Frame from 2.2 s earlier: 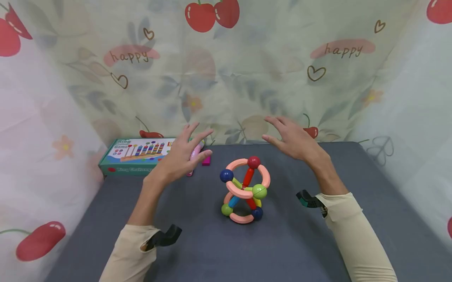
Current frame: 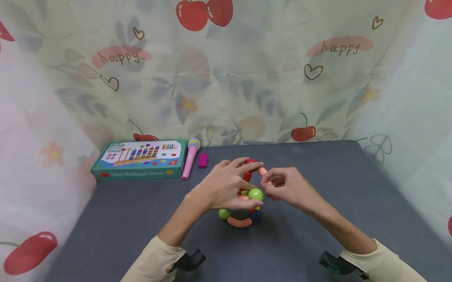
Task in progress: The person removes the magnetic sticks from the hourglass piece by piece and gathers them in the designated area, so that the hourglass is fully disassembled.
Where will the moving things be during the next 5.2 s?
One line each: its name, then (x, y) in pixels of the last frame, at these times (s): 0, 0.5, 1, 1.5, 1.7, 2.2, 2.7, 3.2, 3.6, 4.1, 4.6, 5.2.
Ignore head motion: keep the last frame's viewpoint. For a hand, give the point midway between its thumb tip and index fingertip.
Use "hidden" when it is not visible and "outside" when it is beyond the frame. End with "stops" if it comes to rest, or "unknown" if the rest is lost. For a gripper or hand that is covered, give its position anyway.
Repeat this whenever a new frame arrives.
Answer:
pink curved magnetic stick: (266, 175) (272, 170) (291, 151) (284, 152) (282, 154) stops
red magnetic ball: (250, 163) (250, 163) (250, 163) (250, 163) (250, 163) (250, 163) (250, 163) (251, 165) (251, 164) (259, 157) (280, 137) (294, 137)
right hand: (261, 186) (268, 181) (289, 152) (282, 157) (281, 161) (280, 161) (265, 154) (248, 167) (245, 166) (251, 159) (273, 137) (289, 140)

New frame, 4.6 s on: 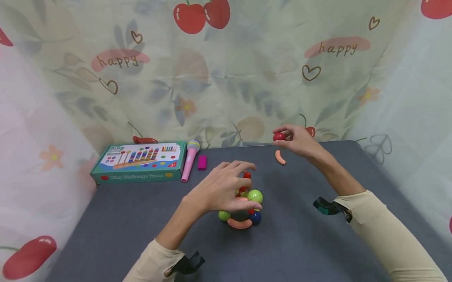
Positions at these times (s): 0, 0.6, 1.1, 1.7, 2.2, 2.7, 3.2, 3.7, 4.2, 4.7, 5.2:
red magnetic ball: (278, 138) (293, 138) (283, 142) stops
green magnetic ball: (255, 197) (255, 197) (255, 197) (255, 197) (255, 197) (255, 197) (252, 199) (252, 198) (260, 180) (293, 135) (297, 142)
right hand: (272, 138) (288, 141) (282, 142) (283, 142) (284, 144) (258, 177) (249, 208) (248, 202) (258, 184) (289, 139) (294, 142)

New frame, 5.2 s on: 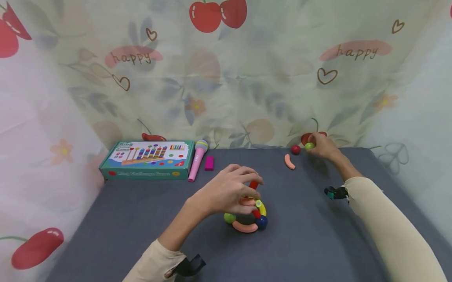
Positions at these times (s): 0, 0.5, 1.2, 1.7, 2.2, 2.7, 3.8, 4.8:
pink curved magnetic stick: hidden hidden hidden hidden hidden hidden (230, 193) (237, 161)
lime green straight magnetic stick: hidden hidden hidden hidden hidden (237, 191) hidden (240, 174)
dark blue magnetic ball: hidden hidden hidden hidden hidden hidden (221, 206) (220, 168)
pink curved magnetic stick: (247, 202) (247, 202) (247, 202) (247, 202) (246, 200) hidden (233, 199) (232, 192)
left hand: (255, 202) (255, 202) (255, 200) (257, 192) (256, 190) (254, 190) (231, 186) (235, 163)
right hand: (305, 146) (302, 147) (303, 142) (267, 184) (250, 204) (249, 204) (248, 204) (239, 163)

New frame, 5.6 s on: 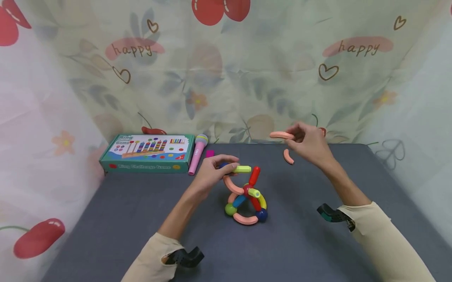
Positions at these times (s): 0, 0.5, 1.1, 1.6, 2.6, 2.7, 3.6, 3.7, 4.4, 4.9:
pink curved magnetic stick: (282, 135) (302, 156) (291, 155) stops
lime green straight magnetic stick: (242, 169) (242, 169) (242, 169) (243, 169) (246, 170) (247, 169) (257, 165) (258, 165) (293, 148) (296, 170)
dark blue magnetic ball: (224, 165) (224, 165) (223, 166) (225, 165) (228, 166) (228, 166) (240, 165) (241, 165) (237, 166) (235, 165)
left hand: (237, 162) (237, 163) (236, 163) (238, 163) (239, 162) (239, 162) (249, 167) (249, 167) (245, 168) (244, 168)
right hand: (283, 138) (299, 158) (289, 156) (287, 159) (242, 173) (242, 173) (256, 169) (256, 169) (290, 153) (294, 172)

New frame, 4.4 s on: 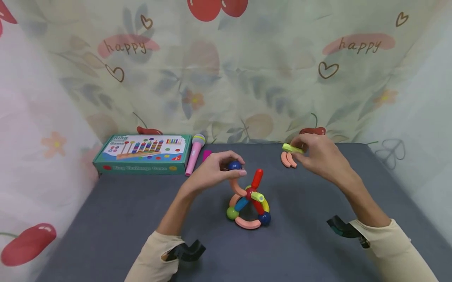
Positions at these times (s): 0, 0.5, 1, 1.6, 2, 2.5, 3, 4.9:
lime green straight magnetic stick: (292, 149) (296, 171) (291, 176) stops
red straight magnetic stick: (257, 179) (257, 179) (257, 179) (257, 179) (257, 179) (260, 176) (263, 172) (297, 173)
right hand: (290, 153) (294, 172) (288, 175) (274, 164) (262, 176) (255, 184) (257, 179) (283, 159)

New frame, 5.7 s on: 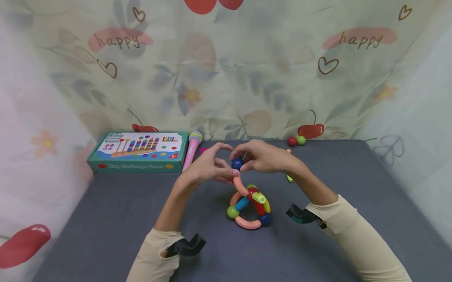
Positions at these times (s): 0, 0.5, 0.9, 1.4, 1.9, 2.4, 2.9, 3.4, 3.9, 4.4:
dark blue magnetic ball: (237, 164) (269, 131) (305, 122) (314, 138) (309, 139) (309, 140) (309, 140) (309, 140) (309, 140) hidden
pink curved magnetic stick: (240, 186) (240, 188) (241, 188) (241, 188) (241, 188) (241, 188) (240, 186) (243, 187) (244, 182) (287, 139)
left hand: (236, 160) (238, 167) (238, 168) (238, 169) (238, 170) (238, 170) (238, 186) (251, 194) (257, 195) (258, 195)
right hand: (236, 163) (264, 133) (300, 123) (312, 138) (310, 142) (317, 137) (259, 155) (233, 177) (238, 171) (287, 143)

